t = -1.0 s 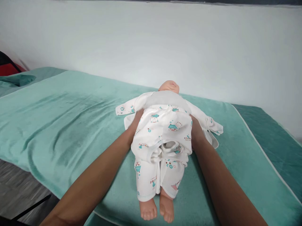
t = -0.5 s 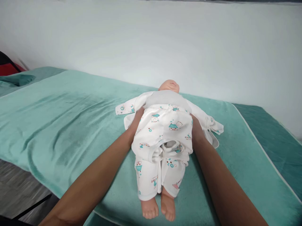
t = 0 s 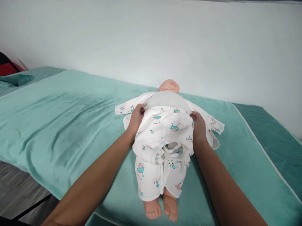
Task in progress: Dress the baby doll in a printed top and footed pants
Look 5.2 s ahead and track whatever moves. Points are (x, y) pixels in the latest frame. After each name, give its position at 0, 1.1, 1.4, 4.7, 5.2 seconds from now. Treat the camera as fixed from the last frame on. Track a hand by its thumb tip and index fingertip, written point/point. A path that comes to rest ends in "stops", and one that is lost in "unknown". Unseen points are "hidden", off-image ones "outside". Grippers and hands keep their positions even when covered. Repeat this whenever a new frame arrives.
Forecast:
baby doll: (165, 129) (165, 128) (165, 125) (167, 122) (166, 123)
white printed baby pants: (163, 146) (162, 145) (162, 145) (166, 138) (165, 139)
left hand: (148, 111)/(146, 107) (157, 98)/(153, 100) (159, 98)/(156, 100) (154, 111)/(155, 110) unknown
right hand: (184, 114)/(189, 114) (181, 105)/(184, 108) (179, 101)/(180, 106) (182, 108)/(173, 112) (181, 109)/(175, 110)

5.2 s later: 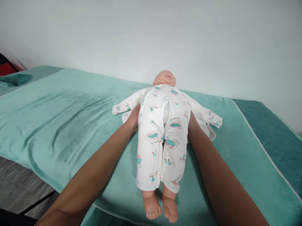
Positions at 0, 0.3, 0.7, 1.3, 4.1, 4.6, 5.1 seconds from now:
white printed baby pants: (163, 136) (164, 135) (163, 135) (164, 132) hidden (162, 129) (158, 133)
right hand: (179, 105)/(173, 107) (178, 105)/(174, 106) (178, 108)/(180, 113) (179, 108)/(178, 109) unknown

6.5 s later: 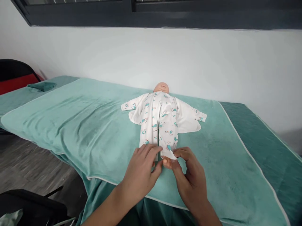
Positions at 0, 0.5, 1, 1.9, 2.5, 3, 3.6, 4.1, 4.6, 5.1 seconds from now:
white printed baby pants: (159, 126) (159, 129) (158, 130) (157, 129) (156, 130) (157, 133) (158, 134) (158, 133) (157, 130) (157, 130)
left hand: (159, 159)/(163, 150) (155, 165)/(161, 164) (147, 165)/(150, 161) (146, 116)/(144, 115) (144, 103)/(145, 104) (154, 93)/(150, 98) (152, 94)/(149, 96) (148, 101)/(152, 96) (147, 127)/(153, 120) (149, 125)/(146, 115)
right hand: (171, 158)/(171, 159) (176, 170)/(174, 171) (177, 164)/(176, 169) (173, 125)/(171, 119) (166, 113)/(171, 103) (165, 94)/(166, 95) (170, 95)/(172, 98) (171, 99)/(168, 96) (167, 129)/(163, 120) (166, 131)/(164, 129)

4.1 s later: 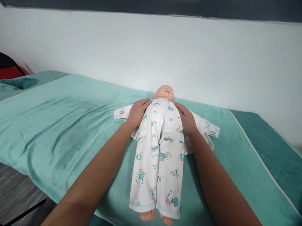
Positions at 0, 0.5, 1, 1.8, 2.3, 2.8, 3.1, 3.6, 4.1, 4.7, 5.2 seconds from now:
white printed baby pants: (159, 152) (160, 155) (161, 157) (164, 155) (167, 154) (161, 162) stops
left hand: (148, 108)/(153, 101) (146, 144)/(153, 134) (149, 148)/(144, 129) (152, 146)/(155, 132) (148, 144)/(148, 145) (139, 149)/(137, 155) (135, 141)/(136, 145) (128, 127)/(124, 127) (126, 127)/(125, 130) (126, 127)/(125, 130) (142, 120)/(142, 124)
right hand: (177, 108)/(172, 103) (172, 149)/(167, 136) (170, 151)/(167, 147) (167, 155)/(162, 147) (174, 154)/(170, 142) (176, 159)/(169, 162) (190, 150)/(185, 148) (202, 139)/(204, 141) (166, 149)/(163, 148) (174, 152)/(172, 155) (166, 109)/(166, 101)

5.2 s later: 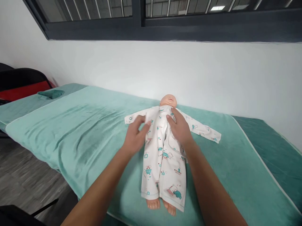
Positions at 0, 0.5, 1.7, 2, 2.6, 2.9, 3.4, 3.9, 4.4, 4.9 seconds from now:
left hand: (149, 123)/(149, 126) (164, 142)/(164, 145) (169, 106)/(169, 108) (168, 103)/(168, 104) (170, 105)/(171, 105) (172, 106)/(171, 106) (169, 109)/(170, 105) (167, 109)/(170, 109) (170, 114)/(169, 115) (169, 110)/(168, 112)
right hand: (169, 115)/(169, 108) (165, 109)/(170, 114) (175, 110)/(177, 113) (175, 102)/(174, 106) (171, 106)/(171, 106) (170, 110)/(170, 108) (170, 111)/(170, 106) (171, 116)/(175, 117) (171, 110)/(174, 117) (171, 109)/(172, 114)

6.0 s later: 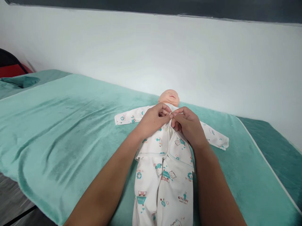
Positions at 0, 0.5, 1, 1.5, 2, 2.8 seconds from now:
left hand: (173, 115)/(171, 113) (165, 120)/(171, 114) (167, 124)/(168, 126) (172, 130)/(168, 132) (172, 128)/(169, 127) (174, 131)/(169, 127)
right hand: (173, 115)/(174, 116) (174, 113)/(175, 115) (171, 134)/(183, 141) (173, 123)/(180, 136) (172, 120)/(175, 135) (173, 119)/(174, 129)

